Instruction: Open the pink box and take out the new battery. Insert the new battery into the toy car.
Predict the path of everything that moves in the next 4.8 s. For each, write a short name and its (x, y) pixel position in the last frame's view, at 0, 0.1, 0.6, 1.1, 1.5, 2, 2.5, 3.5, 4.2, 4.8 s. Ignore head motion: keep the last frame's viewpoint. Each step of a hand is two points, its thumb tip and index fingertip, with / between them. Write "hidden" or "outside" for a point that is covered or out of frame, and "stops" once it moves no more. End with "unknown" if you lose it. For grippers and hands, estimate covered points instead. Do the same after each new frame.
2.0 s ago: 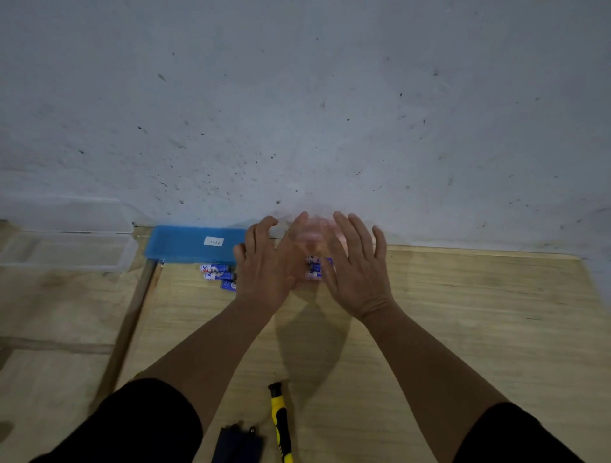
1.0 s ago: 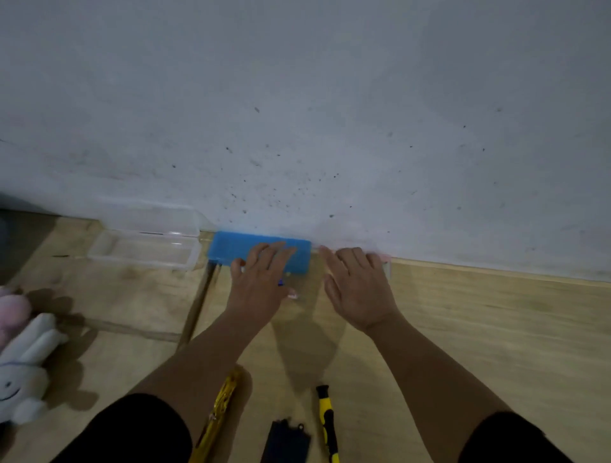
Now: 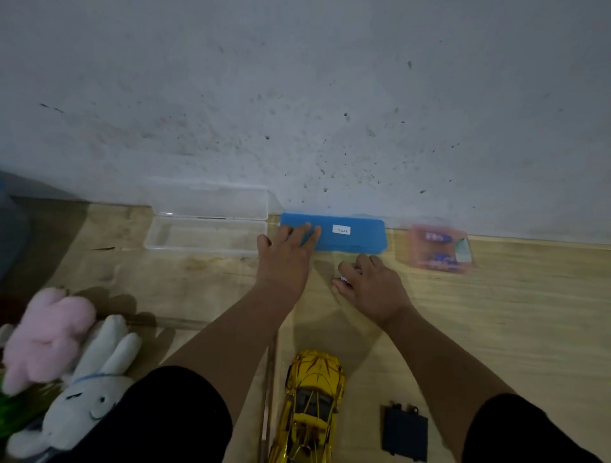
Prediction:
blue AA battery: (343, 279) (343, 281) (365, 297) (395, 320) (407, 390) (399, 424) (359, 373) (374, 280) (399, 269) (385, 321)
gold toy car: (311, 410) (311, 410) (311, 410) (311, 410) (320, 429) (339, 448) (288, 394) (340, 317) (378, 306) (369, 374)
left hand: (306, 253)/(316, 216) (305, 253)/(315, 216) (310, 260)/(317, 217) (333, 347)/(311, 289) (331, 442)/(318, 350) outside/(336, 356) (281, 403)/(271, 301) (352, 351)/(299, 226) (401, 334)/(337, 217) (336, 426)/(346, 270)
right hand: (336, 275)/(348, 269) (338, 275)/(350, 269) (343, 267)/(348, 267) (359, 336)/(359, 296) (376, 420)/(364, 372) (383, 456)/(355, 358) (312, 380)/(313, 301) (345, 290)/(337, 256) (378, 275)/(348, 234) (364, 346)/(307, 316)

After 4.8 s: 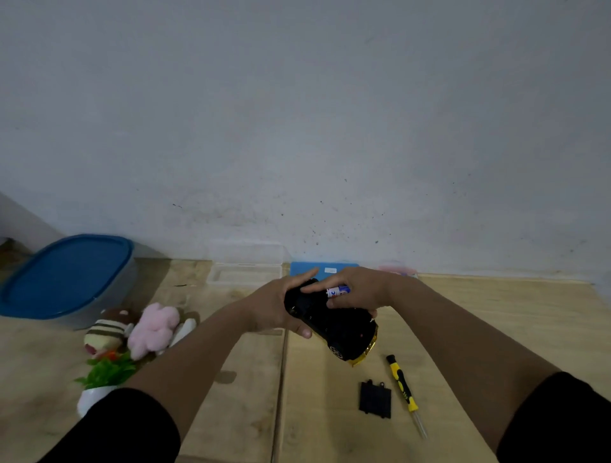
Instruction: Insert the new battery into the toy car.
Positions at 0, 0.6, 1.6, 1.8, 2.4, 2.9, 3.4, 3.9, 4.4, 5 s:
blue AA battery: hidden hidden (312, 280) (312, 277) (311, 279) (309, 277) (303, 273) (301, 278) (300, 279) (299, 273)
blue AA battery: (337, 291) (328, 253) (317, 262) (322, 259) (320, 268) (315, 275) (309, 275) (309, 279) (310, 282) (306, 274)
blue AA battery: hidden hidden (312, 293) (311, 293) (311, 291) (308, 291) (305, 287) (304, 267) (316, 284) (317, 267)
gold toy car: (331, 320) (320, 306) (304, 285) (307, 285) (309, 284) (307, 284) (301, 279) (300, 278) (304, 281) (302, 275)
left hand: (313, 336)/(318, 269) (317, 320)/(297, 263) (307, 299)/(284, 250) (305, 298)/(282, 250) (307, 298)/(283, 250) (304, 297)/(280, 248) (299, 293)/(275, 248) (298, 294)/(274, 246) (304, 296)/(282, 247) (304, 290)/(278, 241)
right hand: (326, 301)/(299, 287) (315, 252)/(323, 253) (310, 261)/(316, 265) (309, 258)/(308, 251) (316, 256)/(314, 250) (315, 260)/(316, 256) (305, 264)/(305, 246) (310, 269)/(302, 260) (303, 260)/(303, 262) (301, 266)/(308, 258)

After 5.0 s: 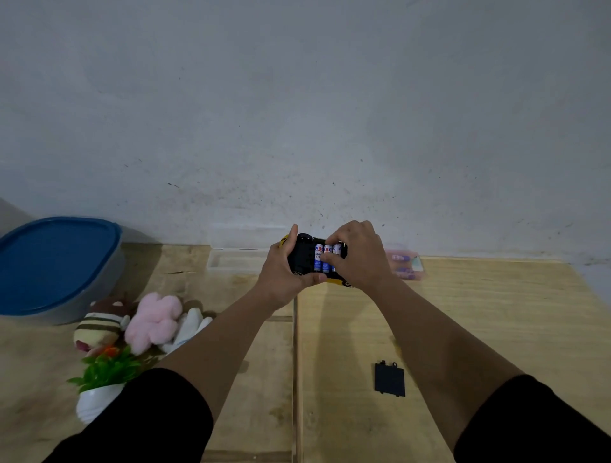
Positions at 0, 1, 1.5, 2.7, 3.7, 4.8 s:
blue AA battery: (327, 259) (320, 256) (323, 257) (321, 255) (324, 270) (326, 274)
blue AA battery: (337, 251) (330, 253) (332, 256) (329, 259) (332, 275) (332, 282)
gold toy car: (323, 260) (318, 259) (320, 258) (319, 257) (325, 272) (329, 277)
left hand: (325, 275)/(293, 225) (317, 277)/(288, 225) (320, 273)/(291, 223) (317, 270)/(290, 218) (317, 285)/(301, 228) (322, 276)/(313, 229)
right hand: (322, 251)/(327, 243) (312, 264)/(316, 232) (327, 253)/(330, 233) (332, 241)/(329, 244) (333, 259)/(318, 228) (331, 265)/(318, 235)

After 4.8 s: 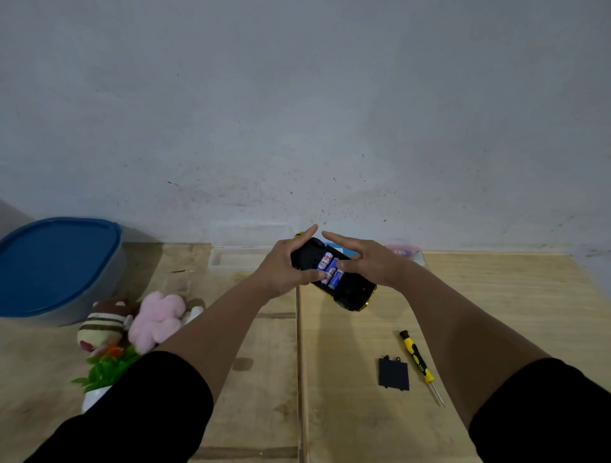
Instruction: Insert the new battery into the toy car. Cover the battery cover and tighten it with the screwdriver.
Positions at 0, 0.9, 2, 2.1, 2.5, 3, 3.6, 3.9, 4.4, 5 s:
blue AA battery: (324, 262) (357, 276) (354, 342) (353, 343) (355, 346) (363, 331) hidden hidden hidden hidden
blue AA battery: (329, 270) (357, 285) (355, 350) (354, 351) (356, 355) (364, 340) hidden hidden hidden hidden
blue AA battery: (335, 278) (356, 294) (356, 360) (355, 360) (357, 364) (374, 349) hidden hidden hidden hidden
gold toy car: (332, 273) (357, 287) (355, 351) (354, 352) (355, 355) (374, 341) (376, 341) (376, 341) (378, 333) (384, 328)
black battery cover: (393, 373) (393, 373) (397, 373) (399, 374) (410, 350) (397, 333) (389, 339) (390, 342) (394, 335) (393, 330)
left hand: (325, 273)/(316, 225) (363, 304)/(351, 246) (361, 378)/(342, 316) (360, 378)/(341, 316) (363, 381)/(343, 319) (380, 370)/(361, 303) (385, 373)/(364, 305) (385, 373)/(367, 305) (385, 362)/(366, 291) (390, 359)/(371, 288)
right hand: (334, 261)/(321, 232) (370, 289)/(363, 258) (392, 386)/(389, 354) (394, 388)/(385, 346) (398, 358)/(385, 317) (383, 340)/(372, 305) (379, 336)/(362, 304) (379, 339)/(363, 304) (375, 325)/(372, 272) (374, 315)/(404, 255)

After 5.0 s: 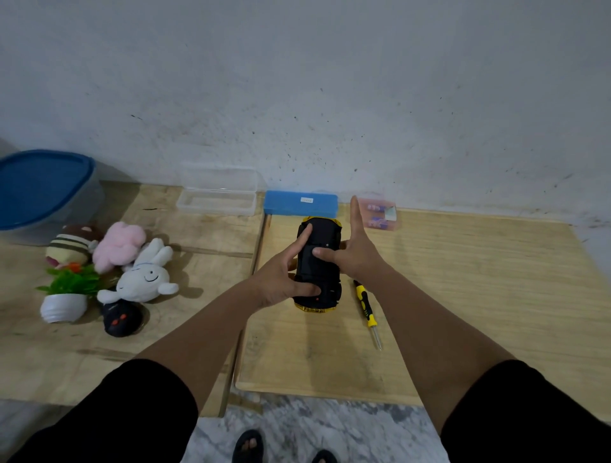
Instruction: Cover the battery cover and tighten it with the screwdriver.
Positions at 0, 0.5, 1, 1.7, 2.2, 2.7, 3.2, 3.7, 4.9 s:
gold toy car: (318, 264) (320, 267) (316, 271) (319, 265) (319, 268) (313, 268) (307, 258) (309, 261) (313, 274)
black battery cover: (318, 262) (320, 265) (317, 268) (319, 263) (319, 265) (313, 265) (306, 256) (307, 260) (313, 273)
left hand: (318, 292)/(312, 226) (315, 251)/(307, 217) (312, 253)/(312, 219) (330, 292)/(309, 220) (327, 284)/(304, 222) (319, 276)/(300, 222) (317, 287)/(290, 215) (319, 292)/(296, 217) (314, 271)/(306, 226)
right hand: (309, 251)/(350, 194) (315, 253)/(341, 201) (315, 252)/(344, 202) (309, 250)/(307, 246) (313, 252)/(319, 223) (316, 262)/(313, 248) (312, 257)/(314, 230) (309, 251)/(314, 217) (345, 264)/(368, 229)

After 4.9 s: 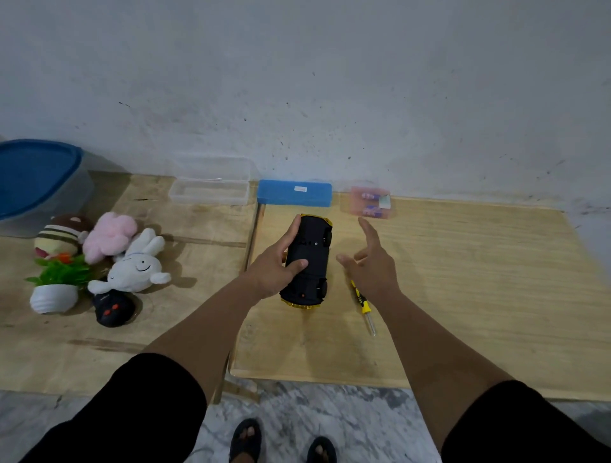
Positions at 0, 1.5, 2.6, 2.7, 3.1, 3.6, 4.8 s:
yellow and black screwdriver: (363, 302) (344, 210) (339, 209) (338, 208) (332, 211) (321, 208) (321, 202)
left hand: (307, 258)/(299, 213) (310, 261)/(296, 220) (305, 260)/(292, 216) (304, 261)/(293, 215) (303, 263)/(290, 218) (301, 261)/(287, 218) (297, 256)/(281, 215)
right hand: (339, 251)/(361, 215) (343, 218)/(368, 164) (340, 213)/(365, 158) (338, 213)/(364, 159) (333, 216)/(353, 159) (322, 216)/(324, 169) (309, 198)/(320, 189)

